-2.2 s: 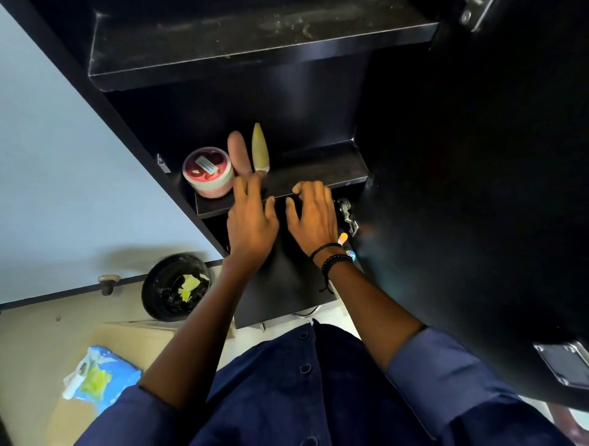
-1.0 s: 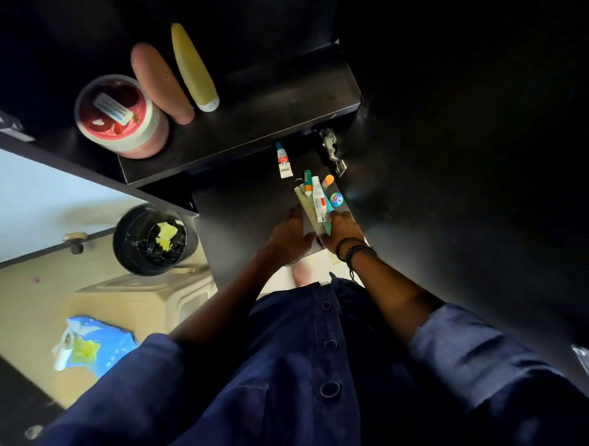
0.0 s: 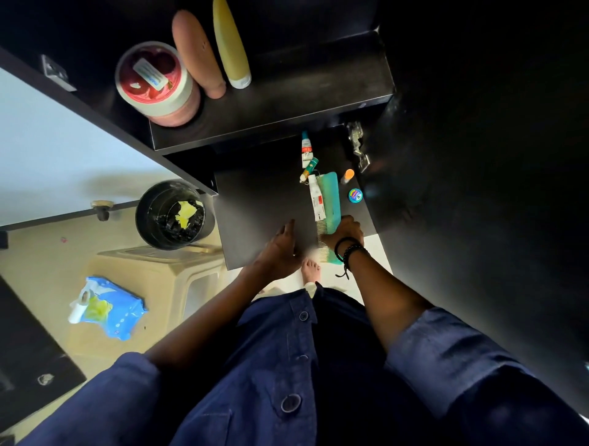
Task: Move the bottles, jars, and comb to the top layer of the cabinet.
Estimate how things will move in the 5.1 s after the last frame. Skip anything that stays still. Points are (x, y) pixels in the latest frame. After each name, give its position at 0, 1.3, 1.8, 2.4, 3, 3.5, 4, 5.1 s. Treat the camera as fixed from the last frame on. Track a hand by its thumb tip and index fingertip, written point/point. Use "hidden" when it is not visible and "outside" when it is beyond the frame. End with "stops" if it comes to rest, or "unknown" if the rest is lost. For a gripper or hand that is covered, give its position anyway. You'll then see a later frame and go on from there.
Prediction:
stacked teal and yellow combs: (329, 217) (288, 206) (263, 209) (241, 178) (137, 0) hidden hidden hidden
left hand: (308, 250)/(294, 216) (290, 200)/(291, 199) (266, 200)/(261, 190) (184, 164)/(171, 144) outside unknown
right hand: (321, 235)/(341, 222) (302, 206)/(297, 202) (301, 215)/(298, 207) (329, 170)/(334, 147) (387, 4)/outside unknown

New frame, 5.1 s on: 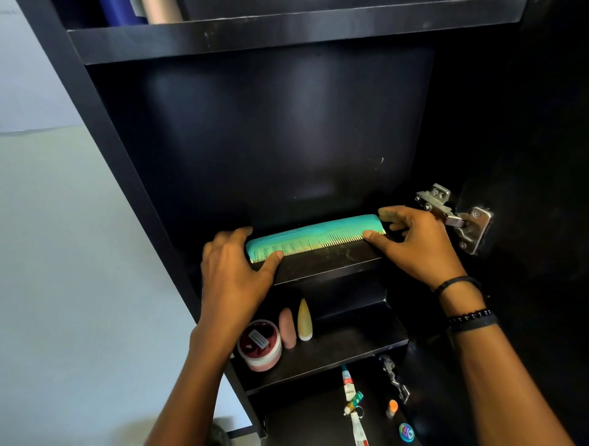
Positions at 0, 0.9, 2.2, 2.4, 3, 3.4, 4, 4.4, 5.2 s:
white tube with white cap: (359, 430) (359, 430) (359, 430) (359, 430) (363, 438) outside outside outside (315, 443)
left hand: (277, 250)/(248, 223) (280, 245)/(260, 225) outside/(345, 438) outside/(339, 436) outside outside outside outside outside
right hand: (366, 233)/(378, 206) (369, 233)/(379, 216) outside/(388, 439) outside outside outside outside outside (342, 405)/(338, 391)

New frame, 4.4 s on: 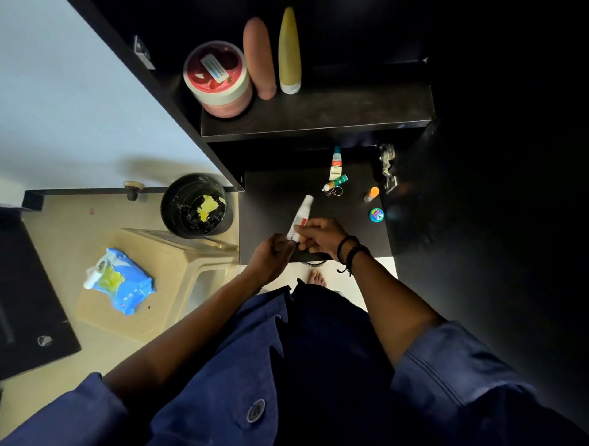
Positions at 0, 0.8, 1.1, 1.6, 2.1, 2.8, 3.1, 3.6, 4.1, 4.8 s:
white tube with white cap: (300, 219) (270, 200) (267, 204) (256, 188) (243, 186) (214, 138) (203, 107) (190, 84) outside outside
small tube with teal cap: (336, 164) (336, 159) (314, 162) (264, 160) (262, 166) (220, 83) (184, 56) (148, 35) outside outside
left hand: (291, 242)/(286, 240) (262, 217)/(266, 222) (258, 220)/(262, 221) (251, 213)/(253, 211) (247, 215)/(246, 211) (222, 171)/(226, 145) (152, 99)/(186, 86) outside unknown
right hand: (296, 228)/(297, 233) (323, 182)/(323, 170) (317, 177)/(317, 170) (272, 187)/(281, 164) (259, 194)/(256, 171) (212, 154)/(218, 112) (201, 123)/(198, 75) (193, 93)/(170, 48) outside outside

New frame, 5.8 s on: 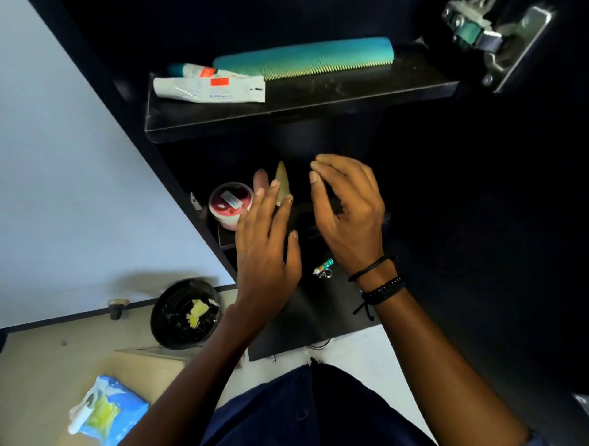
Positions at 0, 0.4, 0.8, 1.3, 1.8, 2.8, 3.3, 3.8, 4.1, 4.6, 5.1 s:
green inhaler keychain: (323, 268) (323, 268) (323, 268) (326, 261) (316, 282) (291, 273) (266, 232) (237, 141) (216, 42) (210, 48) (223, 52)
small round blue balm jar: (363, 287) (363, 287) (363, 287) (369, 280) (365, 283) (322, 283) (292, 263) (287, 178) (287, 57) (275, 39) (265, 46)
left hand: (292, 235)/(287, 198) (317, 279)/(315, 248) (324, 293)/(322, 265) (327, 281)/(330, 264) (320, 296)/(320, 297) (298, 289)/(301, 285) (280, 255)/(285, 247) (261, 166)/(254, 126) (245, 88)/(238, 21) (230, 88)/(210, 20) (237, 78)/(208, 25)
right hand: (322, 178)/(320, 169) (352, 247)/(348, 245) (360, 286)/(360, 270) (367, 294)/(359, 273) (366, 297)/(360, 283) (314, 289)/(317, 273) (290, 250)/(277, 251) (278, 166)/(262, 162) (264, 62)/(255, 47) (263, 55)/(258, 11) (262, 55)/(263, 27)

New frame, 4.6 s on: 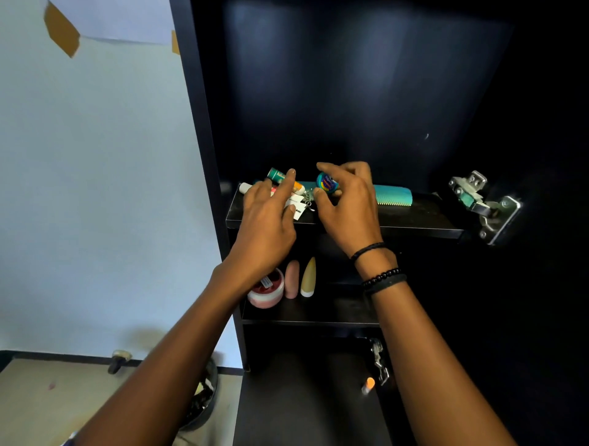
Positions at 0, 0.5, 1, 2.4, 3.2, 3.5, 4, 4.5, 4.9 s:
small bottle with orange cap: (368, 385) (368, 385) hidden (348, 375) (318, 186) (309, 7) outside outside outside
left hand: (289, 205)/(288, 167) (296, 201)/(286, 169) (317, 250)/(313, 217) (328, 360)/(325, 331) (304, 213)/(308, 185) (300, 82)/(297, 33) outside outside outside
right hand: (317, 190)/(319, 165) (316, 189)/(320, 174) (332, 244)/(337, 218) (350, 373)/(348, 365) (307, 189)/(332, 153) (288, 44)/outside outside outside outside

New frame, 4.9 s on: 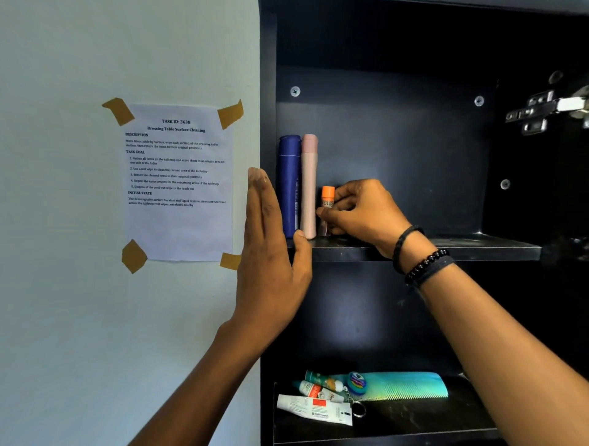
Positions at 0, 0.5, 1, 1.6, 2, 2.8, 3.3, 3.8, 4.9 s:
black mirrored cabinet door: (571, 267) (571, 267) (571, 267) (571, 267) hidden hidden hidden outside outside
left hand: (300, 227)/(258, 169) (303, 227)/(260, 174) (319, 304)/(288, 249) outside outside unknown
right hand: (315, 210)/(326, 207) (318, 203)/(333, 199) (359, 268)/(384, 243) outside outside unknown

